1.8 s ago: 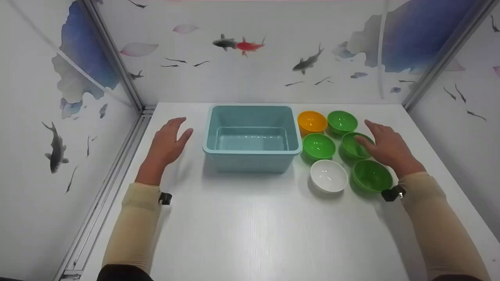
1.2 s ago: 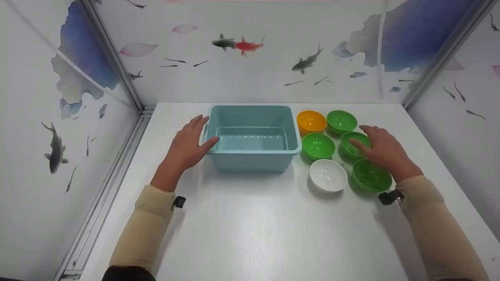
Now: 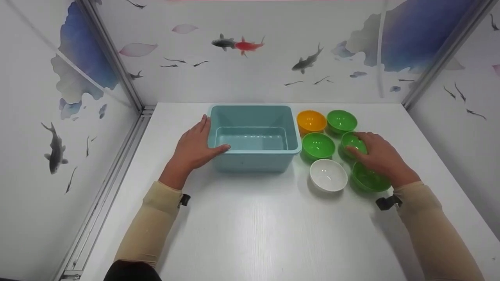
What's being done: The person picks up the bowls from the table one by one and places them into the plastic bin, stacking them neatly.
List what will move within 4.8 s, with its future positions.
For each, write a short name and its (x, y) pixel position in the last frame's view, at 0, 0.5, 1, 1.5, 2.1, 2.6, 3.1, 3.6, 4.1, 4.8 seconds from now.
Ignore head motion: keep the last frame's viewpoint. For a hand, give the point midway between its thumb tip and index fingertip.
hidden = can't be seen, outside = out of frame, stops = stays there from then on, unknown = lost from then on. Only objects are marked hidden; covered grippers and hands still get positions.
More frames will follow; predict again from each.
white bowl: (328, 176) (328, 176) (328, 176) (327, 175) (327, 174) (332, 166) (331, 159) (326, 151) (318, 143) (304, 125)
right hand: (352, 142) (342, 152) (332, 169) (332, 176) (330, 176) (335, 168) (335, 161) (329, 153) (320, 144) (308, 127)

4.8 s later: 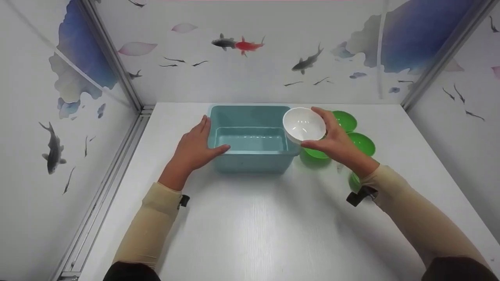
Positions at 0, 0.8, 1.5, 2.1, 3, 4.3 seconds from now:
white bowl: (304, 126) (271, 106) (250, 96) (241, 97) (231, 121) (229, 133)
right hand: (309, 127) (277, 108) (256, 97) (247, 99) (237, 122) (235, 133)

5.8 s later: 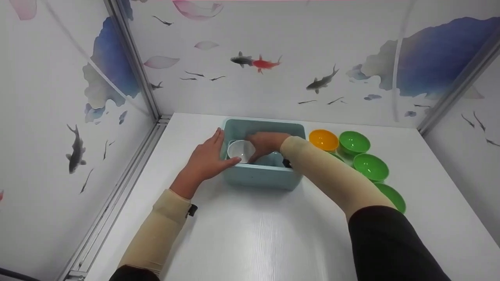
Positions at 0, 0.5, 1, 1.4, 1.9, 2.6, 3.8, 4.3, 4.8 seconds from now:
right hand: (251, 156) (251, 153) (260, 142) (279, 133) (327, 142) (390, 160) (405, 186) (396, 192) (392, 191)

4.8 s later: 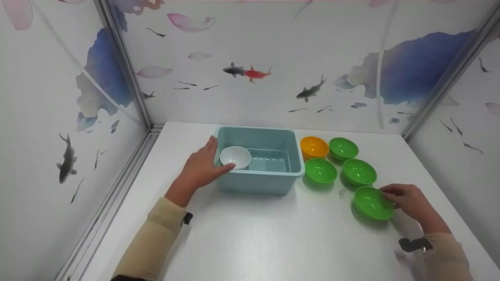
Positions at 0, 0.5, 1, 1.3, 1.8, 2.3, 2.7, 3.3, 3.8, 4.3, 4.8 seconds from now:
green bowl: (373, 204) (373, 203) (370, 202) (370, 196) (360, 181) (345, 167) (325, 154) (295, 142) (280, 135) (260, 132) (248, 130)
right hand: (380, 194) (379, 193) (378, 191) (379, 185) (368, 171) (355, 155) (337, 144) (308, 133) (291, 126) (272, 122) (259, 122)

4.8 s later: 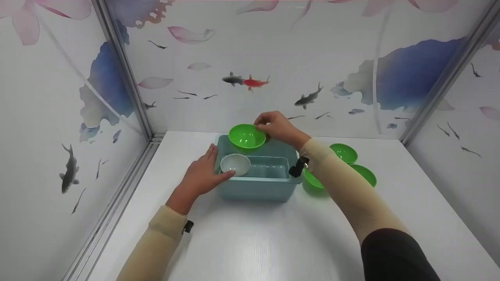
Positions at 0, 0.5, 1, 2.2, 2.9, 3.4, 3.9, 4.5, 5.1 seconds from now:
green bowl: (247, 137) (245, 135) (240, 142) (234, 156) (234, 160) stops
right hand: (259, 129) (257, 127) (253, 135) (249, 148) (253, 154) (253, 154) (256, 160) (256, 158) (258, 146)

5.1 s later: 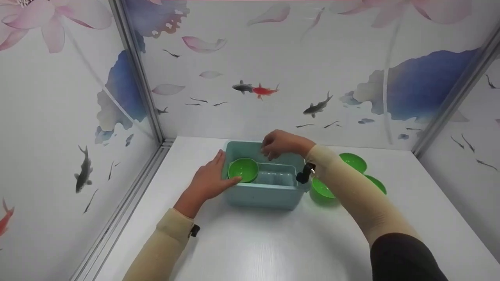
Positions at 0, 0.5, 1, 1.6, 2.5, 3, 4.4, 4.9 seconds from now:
green bowl: (375, 185) (375, 185) (375, 185) (375, 185) (375, 185) (368, 189) (365, 169) (352, 156)
right hand: (266, 153) (294, 152) (343, 162) (379, 175) (386, 179) (383, 179) (378, 162) (364, 149)

